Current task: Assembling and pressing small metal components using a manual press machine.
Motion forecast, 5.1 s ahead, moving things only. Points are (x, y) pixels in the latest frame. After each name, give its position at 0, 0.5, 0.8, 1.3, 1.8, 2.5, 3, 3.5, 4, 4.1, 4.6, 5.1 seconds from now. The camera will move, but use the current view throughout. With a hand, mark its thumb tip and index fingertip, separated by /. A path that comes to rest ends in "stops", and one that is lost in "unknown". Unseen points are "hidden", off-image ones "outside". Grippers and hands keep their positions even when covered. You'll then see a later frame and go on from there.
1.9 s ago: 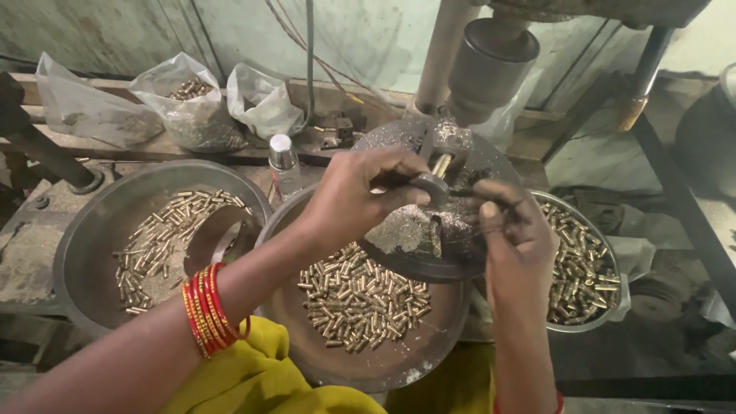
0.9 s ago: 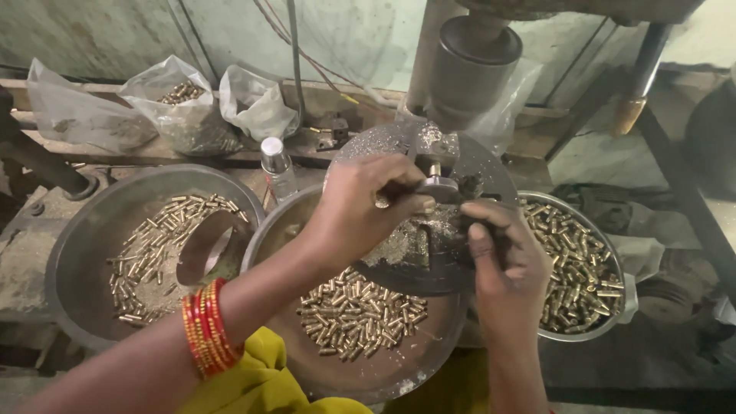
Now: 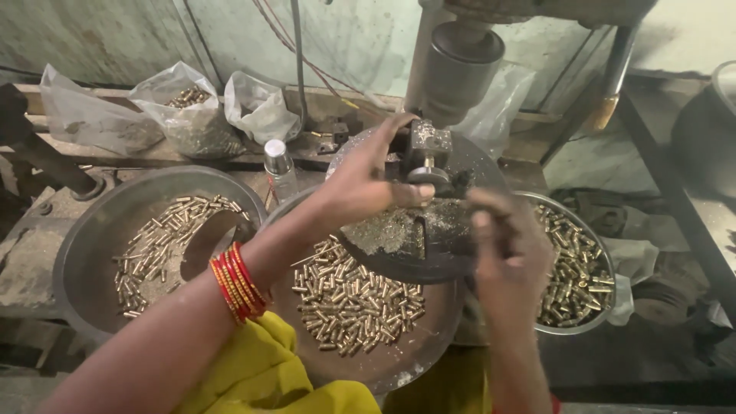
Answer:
round metal disc holder: (428, 178) (431, 179) (432, 179) (431, 178) (426, 185) (434, 193) (390, 189) (387, 185) (405, 185) (385, 152) (409, 199) (418, 207)
steel press lever with brass tip: (616, 69) (620, 67) (616, 56) (579, 49) (614, 74) (619, 66) stops
small brass pin: hidden hidden hidden hidden hidden hidden hidden (445, 197) (457, 186) (459, 184) (453, 196) (449, 201)
left hand: (426, 197)/(412, 112) (434, 193)/(405, 110) (433, 193)/(409, 110) (431, 192)/(407, 108) (424, 197)/(392, 122) (450, 209)/(450, 186) (391, 195)/(391, 168) (385, 188)/(397, 182) (401, 189)/(410, 179) (375, 176)/(389, 143) (405, 205)/(418, 188) (415, 214)/(421, 202)
right hand: (483, 214)/(481, 196) (598, 79)/(594, 53) (575, 70)/(584, 47) (567, 54)/(580, 6) (582, 105)/(603, 71) (528, 240)/(525, 236) (553, 202)/(551, 190) (439, 204)/(436, 180) (436, 195)/(430, 177) (468, 193)/(460, 178) (468, 203)/(470, 185) (463, 202)/(467, 191)

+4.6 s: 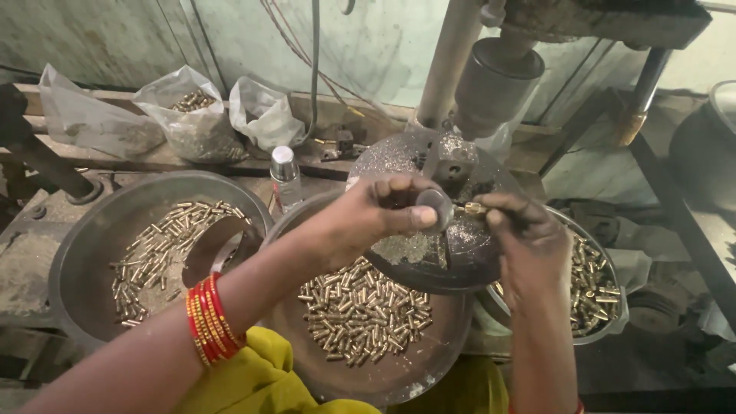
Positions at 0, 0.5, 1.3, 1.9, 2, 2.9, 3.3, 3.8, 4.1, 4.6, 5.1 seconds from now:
round metal disc holder: (434, 210) (443, 219) (453, 211) (454, 195) (456, 195) (453, 190) (453, 189) (462, 190) (432, 209) (410, 197) (429, 211)
steel press lever with brass tip: (646, 87) (646, 87) (646, 87) (646, 87) (646, 87) (602, 68) (617, 76) (643, 92) stops
small brass pin: (473, 208) (470, 213) (473, 212) (454, 177) (455, 176) (452, 175) (453, 175) hidden hidden hidden hidden
small brass pin: hidden hidden hidden hidden hidden hidden hidden hidden hidden (473, 212) (453, 210)
left hand: (431, 217)/(441, 200) (441, 226)/(445, 214) (445, 199)/(467, 202) (446, 203)/(449, 184) (449, 203)/(451, 183) (445, 198)/(432, 122) (448, 197)/(423, 130) (467, 200)/(471, 175) (442, 223)/(446, 204) (410, 202)/(424, 188) (425, 213)/(435, 201)
right hand: (487, 215)/(490, 197) (484, 215)/(489, 204) (498, 219)/(494, 204) (484, 223)/(483, 205) (487, 222)/(485, 205) (603, 69)/(601, 47) (589, 75)/(596, 51) (518, 259)/(518, 244) (529, 249)/(525, 247) (483, 221)/(489, 201) (462, 211)/(461, 198)

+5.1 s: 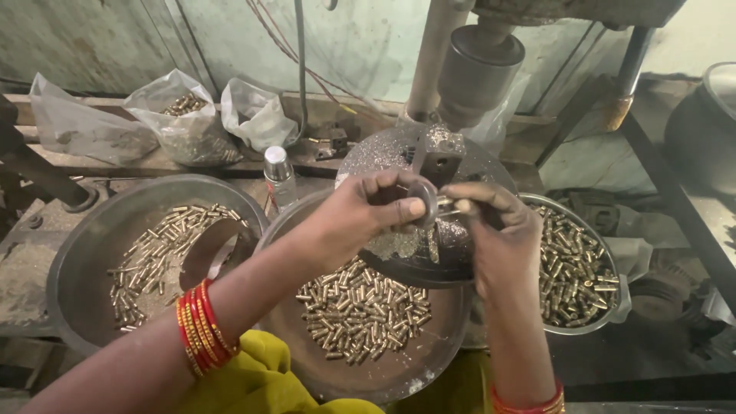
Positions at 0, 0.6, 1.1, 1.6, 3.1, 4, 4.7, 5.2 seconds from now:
round metal disc holder: (422, 205) (448, 184) (445, 181) (445, 177) (390, 181) (412, 192) (427, 181) (416, 173)
steel press lever with brass tip: (630, 71) (630, 71) (610, 49) (590, 55) (611, 65) stops
small brass pin: (446, 202) (445, 184) (443, 167) (444, 163) hidden hidden hidden hidden
small brass pin: hidden hidden hidden hidden hidden (439, 191) (430, 159) (417, 159)
left hand: (417, 206)/(428, 194) (441, 195)/(445, 170) (430, 189)/(417, 117) (426, 179)/(407, 129) (388, 183)/(400, 173) (408, 189)/(430, 177) (420, 193)/(425, 165) (403, 177)/(398, 128)
right hand: (456, 204)/(454, 190) (482, 206)/(480, 191) (592, 59)/(598, 39) (583, 61)/(601, 31) (434, 199)/(424, 174) (454, 191)/(455, 180) (467, 198)/(464, 181) (557, 155)/(585, 124)

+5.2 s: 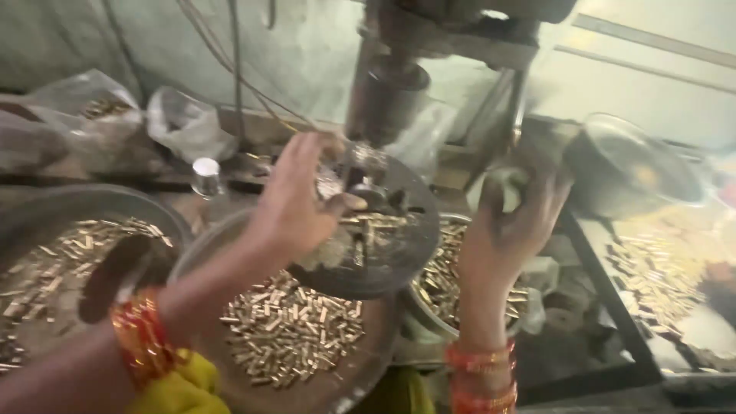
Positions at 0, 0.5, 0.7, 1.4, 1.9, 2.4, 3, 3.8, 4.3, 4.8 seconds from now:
round metal disc holder: (366, 195) (381, 203) (375, 203) (379, 208) (384, 206) (380, 206) (359, 215) (368, 204) (371, 207) (373, 214)
steel press lever with brass tip: (519, 106) (503, 92) (498, 91) (501, 95) (535, 101) stops
small brass pin: (367, 182) (382, 186) (379, 188) (381, 192) hidden hidden hidden hidden hidden hidden
small brass pin: hidden hidden hidden hidden hidden hidden (470, 217) (394, 206) (392, 210) (392, 197)
left hand: (354, 199)/(347, 152) (378, 206)/(350, 134) (378, 206)/(353, 136) (377, 211)/(348, 147) (383, 212)/(392, 189) (388, 223)/(396, 201) (364, 223)/(367, 201) (362, 203)/(374, 199) (359, 201)/(372, 222) (370, 214)/(380, 204)
right hand: (493, 180)/(514, 152) (498, 94)/(492, 85) (494, 105)/(489, 84) (488, 85)/(478, 69) (454, 244)/(449, 230) (447, 241)/(448, 227) (488, 221)/(483, 222) (400, 216)/(401, 199) (417, 216)/(413, 200) (411, 223)/(408, 199)

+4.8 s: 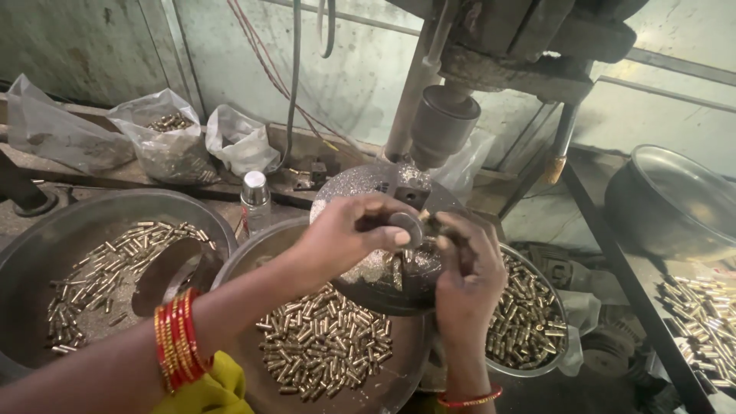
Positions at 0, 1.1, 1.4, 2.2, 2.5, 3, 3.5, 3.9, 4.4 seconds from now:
round metal disc holder: (404, 230) (413, 217) (410, 212) (411, 219) (411, 219) (378, 223) (391, 226) (405, 225) (410, 215)
steel press lever with brass tip: (563, 138) (566, 129) (526, 122) (561, 136) stops
small brass pin: (423, 216) (413, 203) (411, 200) hidden hidden hidden hidden hidden hidden
small brass pin: hidden hidden hidden hidden hidden (494, 236) (409, 226) (405, 201) (410, 202)
left hand: (402, 229)/(411, 222) (413, 225)/(396, 153) (411, 218)/(393, 151) (411, 226)/(420, 203) (420, 229)/(423, 206) (380, 232)/(387, 213) (383, 219)/(396, 222) (397, 234)/(407, 204) (393, 215)/(385, 159)
right hand: (440, 242)/(440, 219) (549, 142)/(558, 115) (523, 127)/(524, 110) (477, 270)/(473, 263) (457, 265)/(459, 265) (503, 245)/(506, 232) (415, 239)/(422, 222) (439, 241)/(441, 221) (497, 219)/(523, 199)

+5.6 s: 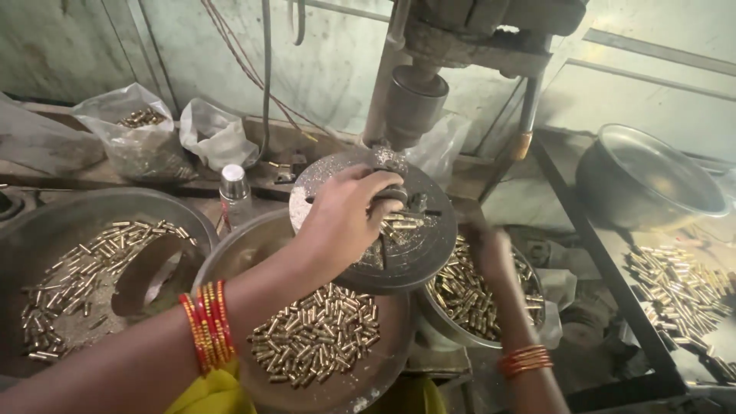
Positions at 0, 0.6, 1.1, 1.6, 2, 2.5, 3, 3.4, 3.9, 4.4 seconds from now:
round metal disc holder: (390, 194) (370, 207) (358, 198) (375, 208) (386, 204) (388, 195) (384, 190) (387, 194) (388, 192) (356, 201)
steel press lever with brass tip: (528, 113) (528, 113) (528, 113) (528, 113) (528, 113) (528, 113) (500, 101) (519, 103) (530, 110) (530, 110)
small brass pin: hidden hidden (397, 205) (397, 209) (384, 182) (389, 181) (385, 178) (389, 181) hidden hidden
left hand: (395, 202)/(401, 180) (377, 221)/(381, 202) (355, 204)/(365, 193) (370, 206)/(376, 211) (381, 211)/(381, 190) (388, 203)/(367, 142) (392, 198)/(368, 135) (389, 201)/(353, 146) (397, 202)/(398, 176) (359, 210)/(365, 192)
right hand: (467, 230)/(465, 227) (472, 250)/(475, 241) (410, 212)/(409, 198) (402, 214)/(403, 197) (418, 216)/(417, 199) (454, 201)/(471, 189) (499, 94)/(502, 78) (500, 118)/(500, 103) (441, 239)/(433, 241) (473, 227)/(476, 214)

